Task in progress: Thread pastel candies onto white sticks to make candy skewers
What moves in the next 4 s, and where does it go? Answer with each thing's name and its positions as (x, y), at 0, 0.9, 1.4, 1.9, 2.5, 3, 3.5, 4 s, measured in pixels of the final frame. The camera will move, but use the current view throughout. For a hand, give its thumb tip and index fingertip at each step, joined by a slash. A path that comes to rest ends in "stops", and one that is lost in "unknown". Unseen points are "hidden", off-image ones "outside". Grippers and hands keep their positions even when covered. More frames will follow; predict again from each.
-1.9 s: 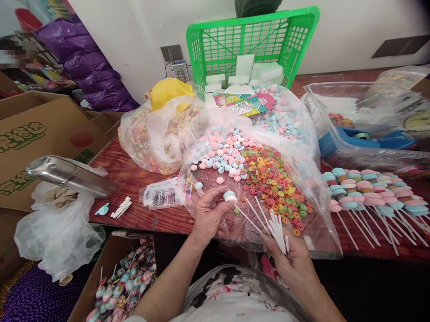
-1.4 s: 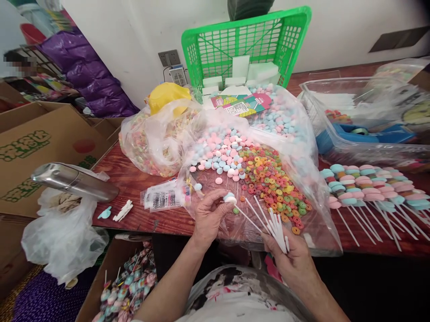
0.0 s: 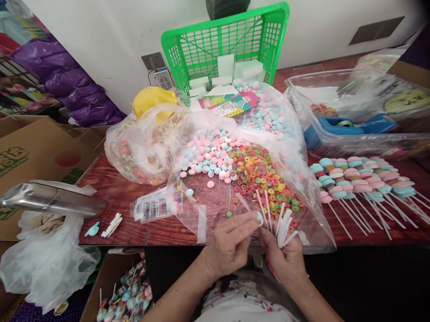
bundle of white sticks: (282, 228) (301, 214) (303, 217) (279, 226) (269, 231) (275, 232) (288, 228) (293, 223)
blue and white candy: (259, 217) (275, 208) (277, 209) (263, 217) (258, 219) (257, 220) (263, 218) (273, 215)
red candy ring: hidden hidden hidden (237, 198) (236, 203) (242, 205) (258, 214) (267, 210)
left hand: (245, 230)/(259, 217) (238, 191)/(240, 193) (242, 197)/(249, 201) (241, 200)/(235, 194) (236, 208)/(240, 200) (236, 202)/(230, 185) (253, 206)/(253, 203) (229, 174)/(232, 174)
right hand: (265, 228)/(264, 237) (280, 219)/(279, 228) (285, 220)/(280, 221) (279, 231)/(266, 226) (280, 236)/(263, 224) (273, 238)/(261, 223) (273, 229)/(265, 221) (282, 225)/(274, 219)

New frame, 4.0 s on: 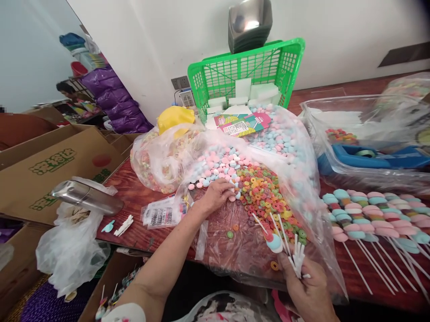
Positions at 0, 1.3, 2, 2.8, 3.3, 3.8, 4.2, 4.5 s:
bundle of white sticks: (296, 258) (270, 258) (270, 267) (274, 271) (269, 261) (318, 261) (282, 249) (311, 253)
blue and white candy: (275, 243) (260, 245) (262, 246) (259, 249) (262, 249) (294, 245) (269, 239) (281, 240)
red candy ring: (269, 237) (254, 239) (257, 241) (253, 241) (257, 244) (287, 237) (263, 233) (278, 232)
pale pink and white candy: (232, 191) (233, 213) (240, 219) (239, 221) (254, 236) (281, 226) (257, 224) (273, 222)
left hand: (234, 192)/(237, 192) (235, 216)/(233, 205) (241, 227)/(246, 221) (242, 229)/(241, 221) (253, 254)/(263, 242) (253, 221)/(257, 218) (241, 214)/(242, 213) (248, 246)/(252, 251)
right hand: (284, 258)/(276, 248) (282, 272)/(263, 252) (284, 276)/(265, 250) (274, 270)/(261, 256) (278, 266)/(264, 254) (303, 262)/(293, 251) (279, 253)/(272, 255) (285, 248)/(286, 261)

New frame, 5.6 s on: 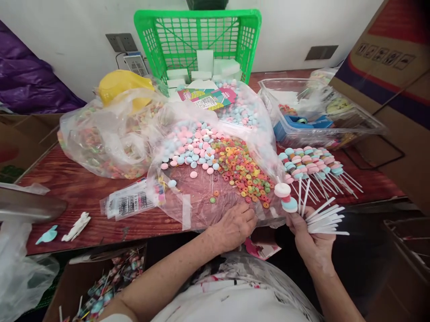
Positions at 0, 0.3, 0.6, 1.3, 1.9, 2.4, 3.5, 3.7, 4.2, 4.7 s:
bundle of white sticks: (322, 220) (295, 225) (260, 220) (259, 208) (249, 209) (256, 206) (273, 214) (271, 214) stops
blue and white candy: (290, 205) (268, 215) (248, 214) (242, 205) (236, 204) (239, 203) (249, 204) (247, 204) stops
red candy ring: (286, 199) (264, 209) (243, 210) (237, 202) (231, 200) (235, 200) hidden hidden hidden hidden
pale pink and white candy: (282, 190) (258, 202) (237, 205) (231, 198) (226, 194) (230, 195) (244, 197) (241, 197) stops
orange candy ring: hidden (234, 196) (226, 195) (222, 186) (218, 187) (226, 187) (243, 193) (239, 194) (238, 194) (235, 195)
pink round candy: hidden hidden hidden hidden hidden hidden hidden (209, 171) (211, 181) (210, 182)
left hand: (251, 224)/(257, 227) (238, 203)/(239, 193) (228, 199)/(224, 189) (221, 184)/(211, 170) (218, 188)/(220, 182) (223, 184)/(230, 183) (213, 169)/(213, 173) (212, 173)/(212, 175) (214, 181)/(212, 182) (219, 185)/(214, 180)
right hand: (290, 211)/(288, 216) (273, 226)/(269, 225) (264, 226)/(249, 217) (247, 214)/(241, 204) (246, 213)/(237, 201) (247, 209)/(240, 209) (251, 206)/(248, 214) stops

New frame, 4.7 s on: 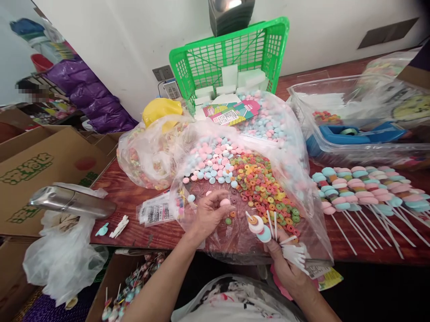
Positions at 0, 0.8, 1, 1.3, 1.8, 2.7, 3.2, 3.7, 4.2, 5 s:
bundle of white sticks: (294, 255) (284, 250) (275, 259) (271, 259) (266, 262) (265, 245) (274, 242) (273, 240) (278, 239) (265, 269)
blue and white candy: (264, 234) (269, 238) (265, 241) (264, 242) (260, 242) (259, 233) (259, 234) (253, 236) (258, 234) (254, 242)
red candy ring: hidden (264, 233) (259, 236) (258, 238) (256, 238) (255, 228) (255, 228) (248, 229) (253, 227) (249, 235)
pale pink and white candy: (256, 224) (258, 228) (253, 230) (252, 231) (251, 232) (250, 223) (251, 221) (244, 223) (248, 221) (245, 227)
orange candy ring: (253, 220) (250, 222) (245, 225) (244, 226) (244, 225) (245, 217) (242, 217) (239, 217) (243, 214) (242, 220)
pink round candy: (225, 203) (226, 213) (228, 215) (230, 215) (238, 217) (239, 210) (246, 213) (233, 210) (238, 207) (240, 211)
left hand: (234, 208)/(230, 200) (228, 215)/(229, 205) (229, 217)/(230, 206) (233, 220)/(231, 206) (240, 221)/(243, 212) (240, 213)/(241, 202) (245, 219)/(248, 209) (238, 211)/(234, 200) (230, 203)/(235, 198) (241, 211)/(243, 206)
right hand: (268, 237)/(264, 244) (285, 254)/(270, 237) (283, 258)/(266, 243) (283, 260)/(266, 244) (283, 269)/(264, 251) (277, 251)/(260, 231) (268, 243)/(259, 234) (261, 244)/(268, 262) (266, 244)/(267, 256) (274, 265)/(253, 250)

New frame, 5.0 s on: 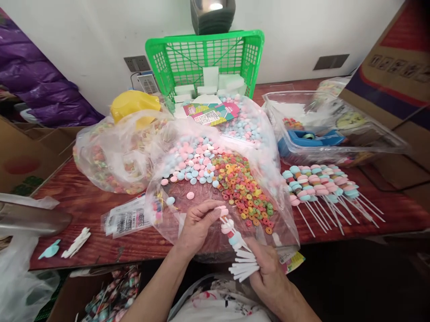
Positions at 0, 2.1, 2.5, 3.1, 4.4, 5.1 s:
bundle of white sticks: (246, 264) (239, 238) (241, 235) (245, 230) (246, 240) (294, 228)
pink and blue candy: hidden (196, 189) (201, 196) (205, 207) (216, 205) (267, 205)
left hand: (223, 211)/(225, 206) (195, 189)/(199, 186) (206, 197)/(206, 193) (209, 210)/(205, 203) (220, 208)/(217, 201) (240, 209)/(243, 208)
right hand: (254, 259)/(235, 248) (234, 233)/(222, 224) unknown

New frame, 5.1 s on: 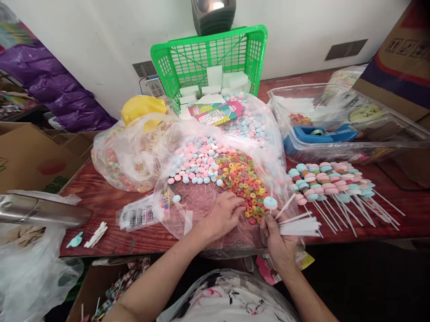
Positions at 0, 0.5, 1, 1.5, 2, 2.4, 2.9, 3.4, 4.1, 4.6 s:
bundle of white sticks: (298, 227) (292, 235) (289, 235) (287, 235) (284, 238) (281, 240) (283, 242) (245, 232) stops
pink and blue candy: (270, 203) (267, 207) (266, 208) (263, 208) (261, 210) (259, 212) (259, 213) (233, 217) stops
yellow candy ring: hidden hidden hidden hidden hidden hidden (237, 203) (213, 204) (226, 210) (228, 211)
left hand: (243, 207)/(246, 206) (227, 208)/(233, 209) (244, 208)/(242, 207) (229, 206)/(230, 212) (223, 210)/(229, 211) (232, 211)/(237, 213) (233, 212)/(239, 204) (214, 205)/(211, 195) (216, 205)/(209, 188) (215, 207)/(211, 191)
right hand: (272, 216)/(270, 219) (266, 220)/(262, 220) stops

